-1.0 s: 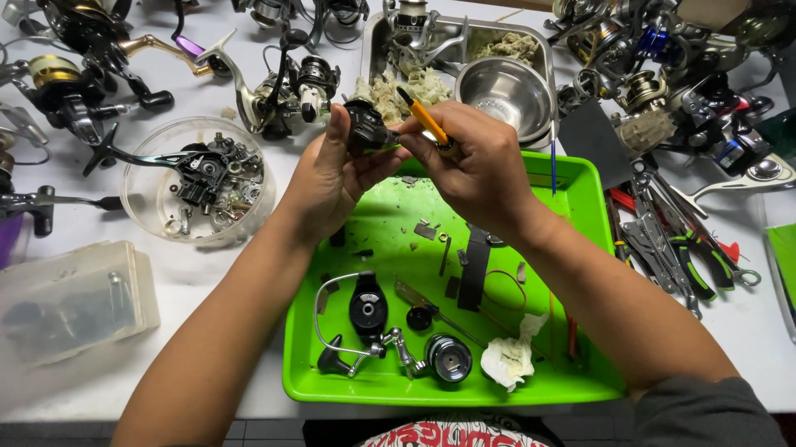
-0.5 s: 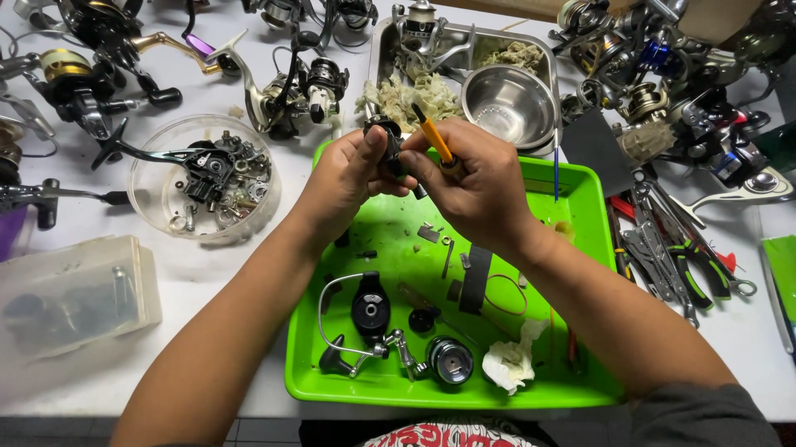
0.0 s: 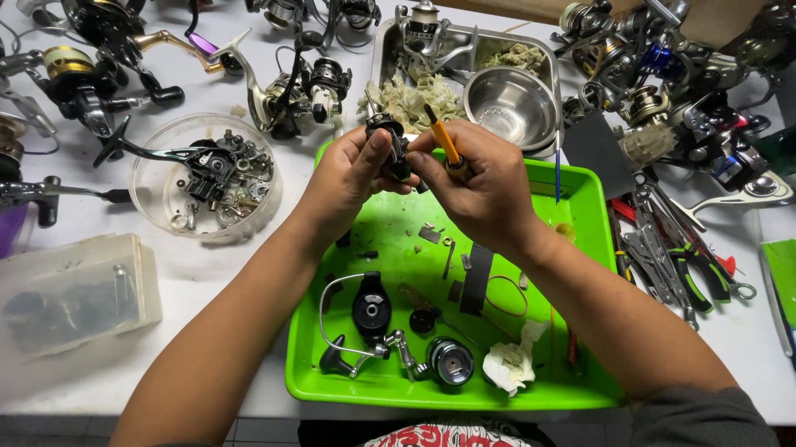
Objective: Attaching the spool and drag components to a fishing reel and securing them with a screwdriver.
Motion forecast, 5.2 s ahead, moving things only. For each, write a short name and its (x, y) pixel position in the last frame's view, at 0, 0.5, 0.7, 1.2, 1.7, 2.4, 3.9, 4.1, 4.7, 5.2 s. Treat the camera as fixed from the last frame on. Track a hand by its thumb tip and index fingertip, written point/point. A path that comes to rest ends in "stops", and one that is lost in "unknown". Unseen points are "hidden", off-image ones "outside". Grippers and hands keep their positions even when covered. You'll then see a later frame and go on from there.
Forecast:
black fishing reel body: (392, 148) (391, 148) (391, 148) (395, 149) (397, 149) (395, 148) (375, 153) (375, 154) (378, 155) (384, 157)
orange-shaft screwdriver with yellow handle: (451, 155) (448, 163) (448, 163) (449, 174) (446, 182) (451, 178) (448, 197) (447, 198) (451, 196) (463, 195)
left hand: (387, 131)/(401, 150) (390, 135)/(400, 149) (390, 136)/(400, 150) (393, 138)/(403, 153) (401, 142)/(403, 157) (396, 135)/(402, 150) (370, 129)/(393, 152) (372, 130)/(394, 154) (376, 134)/(391, 153) (363, 132)/(400, 151)
right hand: (409, 150)/(411, 151) (409, 156)/(408, 158) (410, 158)/(410, 162) (415, 163)/(414, 162) (421, 170)/(418, 168) (421, 171)/(422, 165) (456, 212)/(456, 195) (455, 211)/(456, 197) (465, 199)/(457, 197) (472, 199)/(474, 180)

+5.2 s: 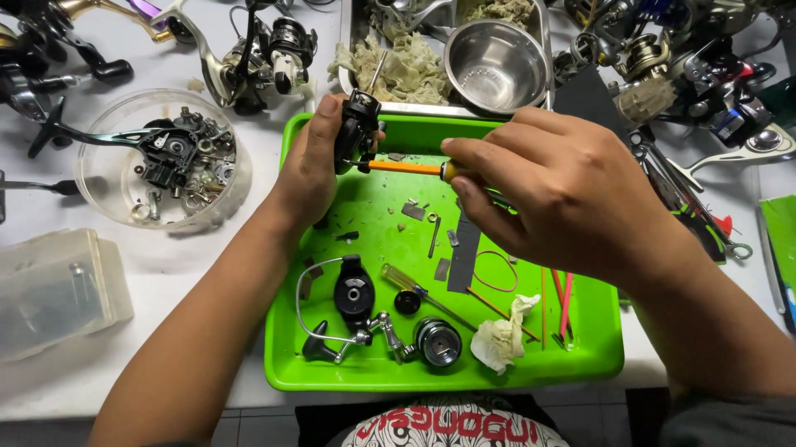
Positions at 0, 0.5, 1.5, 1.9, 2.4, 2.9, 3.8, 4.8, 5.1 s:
black fishing reel body: (356, 130) (355, 129) (355, 130) (346, 125) (341, 123) (345, 122) (355, 125) (356, 128) (364, 132)
orange-shaft screwdriver with yellow handle: (440, 170) (441, 179) (442, 196) (440, 186) (437, 186) (437, 189) (444, 189) (441, 193) (444, 198)
left hand: (329, 102)/(374, 122) (321, 103)/(375, 124) (326, 110)/(359, 136) (314, 107)/(351, 126) (310, 111)/(348, 123) (314, 109)/(341, 133) (327, 112)/(349, 130) (327, 115)/(359, 130) (333, 119)/(369, 128)
right hand: (451, 174)/(452, 152) (455, 184)/(451, 166) (455, 212)/(461, 189) (447, 202)/(460, 185) (434, 222)/(449, 165) (449, 198)/(448, 185) (453, 203)/(461, 184) (450, 205)/(458, 188) (441, 213)/(445, 177)

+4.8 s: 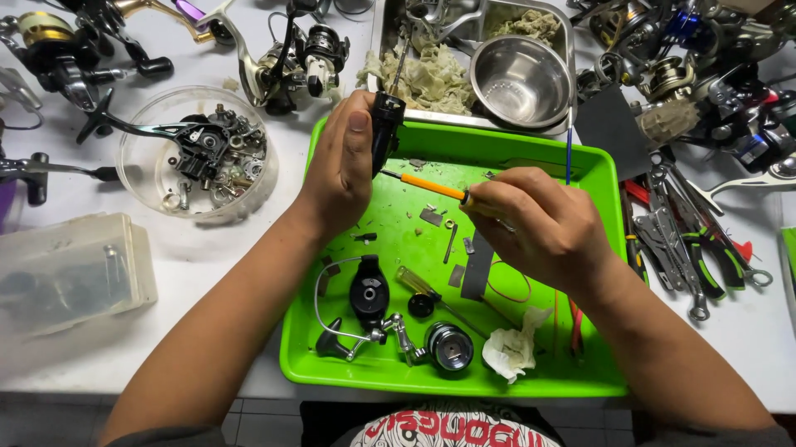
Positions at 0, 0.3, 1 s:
right hand: (470, 208)/(479, 192) (460, 215)/(466, 180) (467, 211)/(475, 192)

